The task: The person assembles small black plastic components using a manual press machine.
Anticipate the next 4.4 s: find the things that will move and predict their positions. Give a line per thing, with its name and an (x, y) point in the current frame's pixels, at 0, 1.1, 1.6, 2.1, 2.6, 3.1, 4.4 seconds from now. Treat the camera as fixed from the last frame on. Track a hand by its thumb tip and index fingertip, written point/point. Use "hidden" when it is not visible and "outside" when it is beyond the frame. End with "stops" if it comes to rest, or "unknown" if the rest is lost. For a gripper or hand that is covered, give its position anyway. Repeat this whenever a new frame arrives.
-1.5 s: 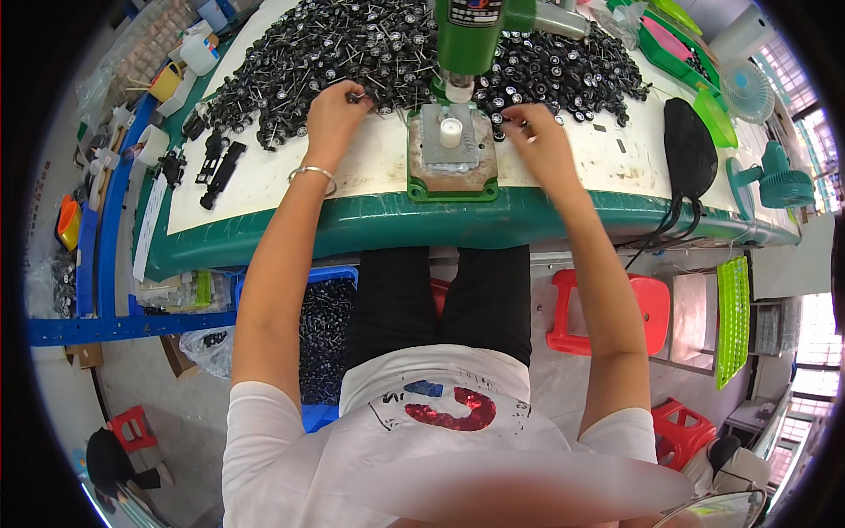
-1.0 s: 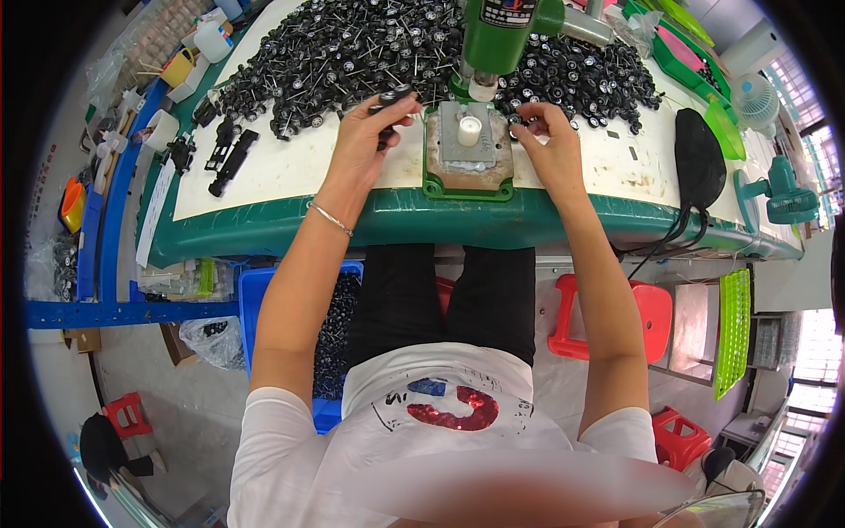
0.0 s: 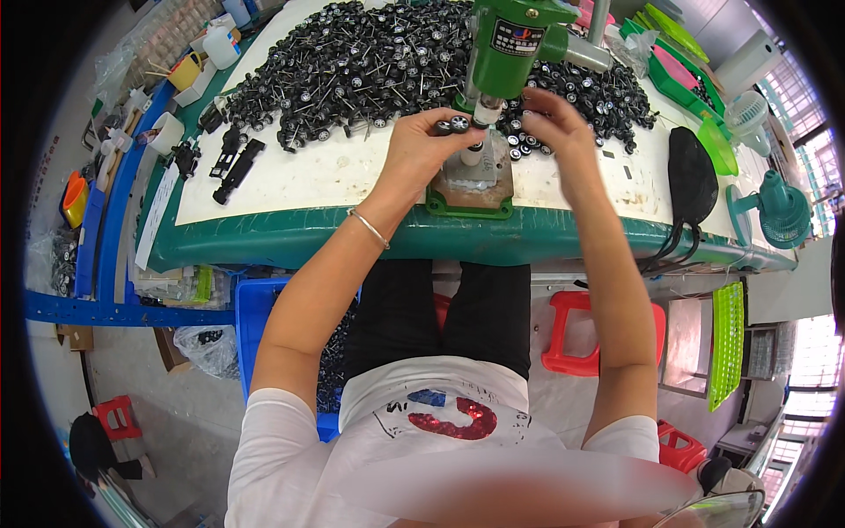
bunch of black wheels on axles: (453, 125) (455, 122) (455, 126) (454, 127) (346, 126) (345, 117) (449, 125)
small black wheel: hidden hidden hidden hidden hidden (516, 151) (473, 147)
left hand: (481, 137)/(476, 127) (482, 134)/(480, 120) (483, 138)/(480, 124) (480, 134)/(476, 121) (362, 115)/(354, 114) (368, 118)/(363, 118) (484, 135)/(479, 132)

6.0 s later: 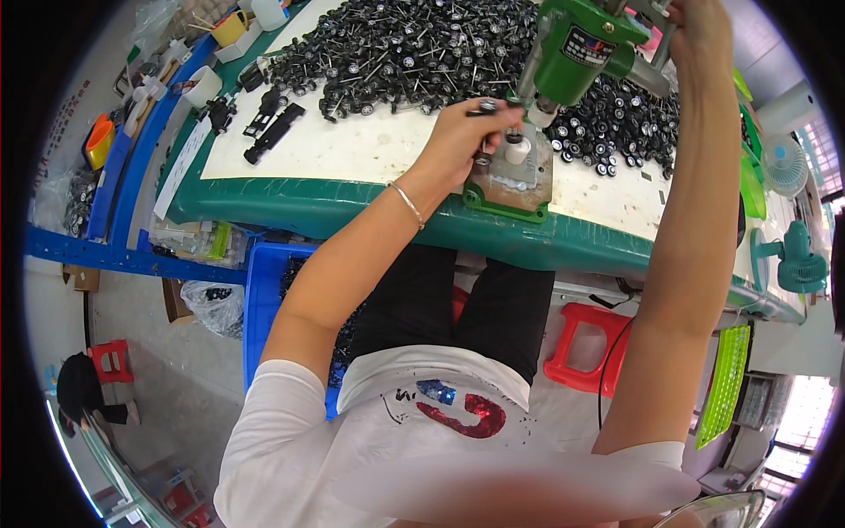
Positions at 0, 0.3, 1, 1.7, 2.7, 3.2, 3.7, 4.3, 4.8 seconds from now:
metal press lever: (664, 45) (659, 42) (666, 28) stops
bunch of black wheels on axles: (485, 114) (365, 149) hidden hidden hidden hidden hidden hidden hidden
left hand: (514, 118)/(510, 116) (387, 138)/(379, 149) (401, 119)/(402, 96) (389, 101)/(358, 82) (460, 122)/(449, 89) (437, 153)/(436, 111) (421, 151)/(414, 118) (399, 156)/(404, 137) (369, 124)/(361, 109)
right hand: outside outside (599, 150)/(603, 139) (596, 163)/(606, 145) (596, 161)/(605, 148) (592, 170)/(601, 157) (579, 181)/(588, 164) (579, 193)/(584, 176) (582, 190)/(586, 174)

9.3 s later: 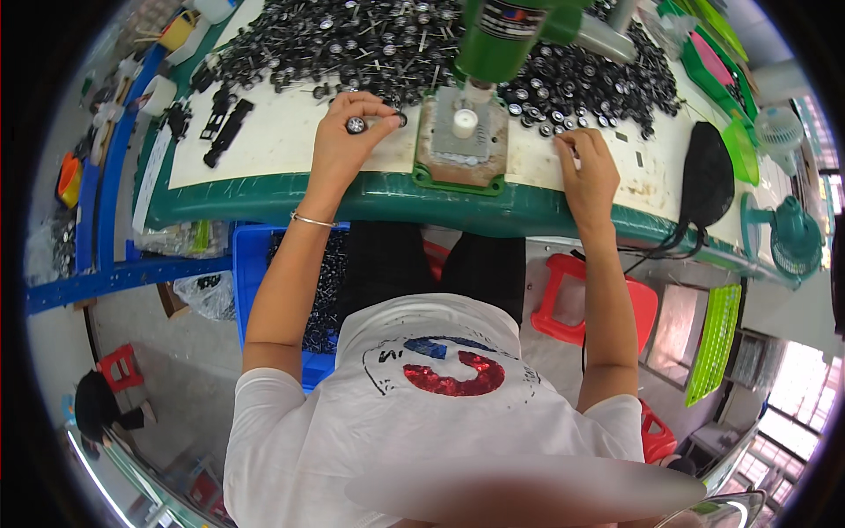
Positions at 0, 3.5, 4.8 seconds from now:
bunch of black wheels on axles: (362, 124) (420, 90) (370, 108)
small black wheel: (569, 145) (445, 107) hidden
left hand: (393, 119)/(388, 114) (447, 91)/(450, 90) (384, 88)/(388, 82)

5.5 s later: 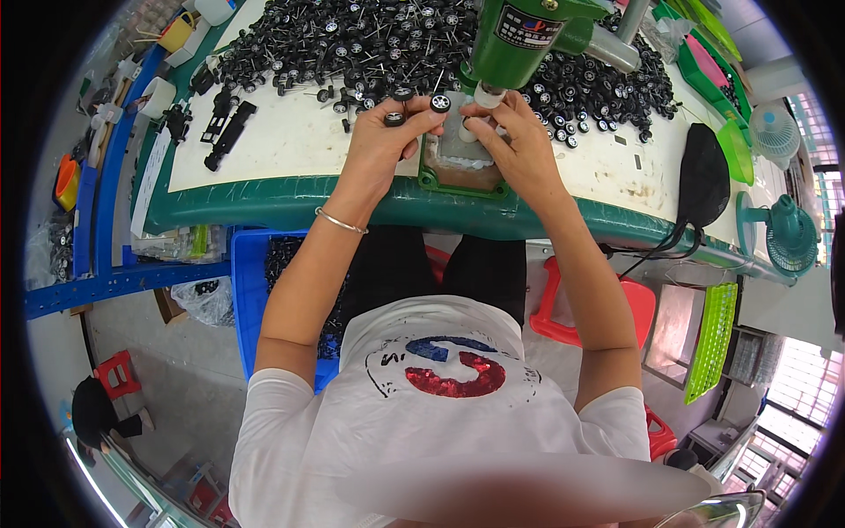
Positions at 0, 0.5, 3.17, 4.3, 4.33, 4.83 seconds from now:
metal press lever: (632, 20) (632, 20) outside (639, 16) stops
bunch of black wheels on axles: (409, 107) (412, 109) (353, 133) hidden hidden hidden
small black wheel: hidden hidden hidden (562, 137) (559, 136) (473, 122)
left hand: (437, 114)/(435, 109) (442, 118)/(440, 111) (379, 118)/(387, 114) (421, 83)/(391, 85) (418, 82)/(388, 84) (425, 80)/(395, 79)

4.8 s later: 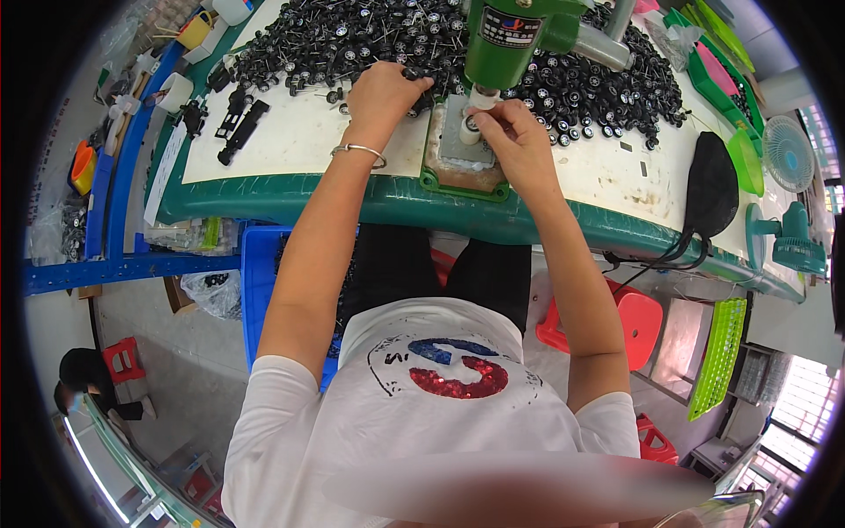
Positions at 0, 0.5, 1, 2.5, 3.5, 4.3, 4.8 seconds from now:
metal press lever: (621, 17) (621, 17) (621, 17) (621, 17) hidden hidden outside
bunch of black wheels on axles: (411, 75) (409, 72) (415, 66) (440, 125) (450, 104) (451, 113) (436, 97)
left hand: (431, 84)/(402, 82) (431, 82)/(410, 86) (431, 70)/(410, 74) (461, 139)/(457, 131) (483, 116)/(481, 100) (479, 124)/(474, 108) (457, 99)/(458, 98)
right hand: (481, 118)/(479, 113) (505, 119)/(495, 110) (527, 136)/(515, 128) (502, 139)/(494, 125) unknown

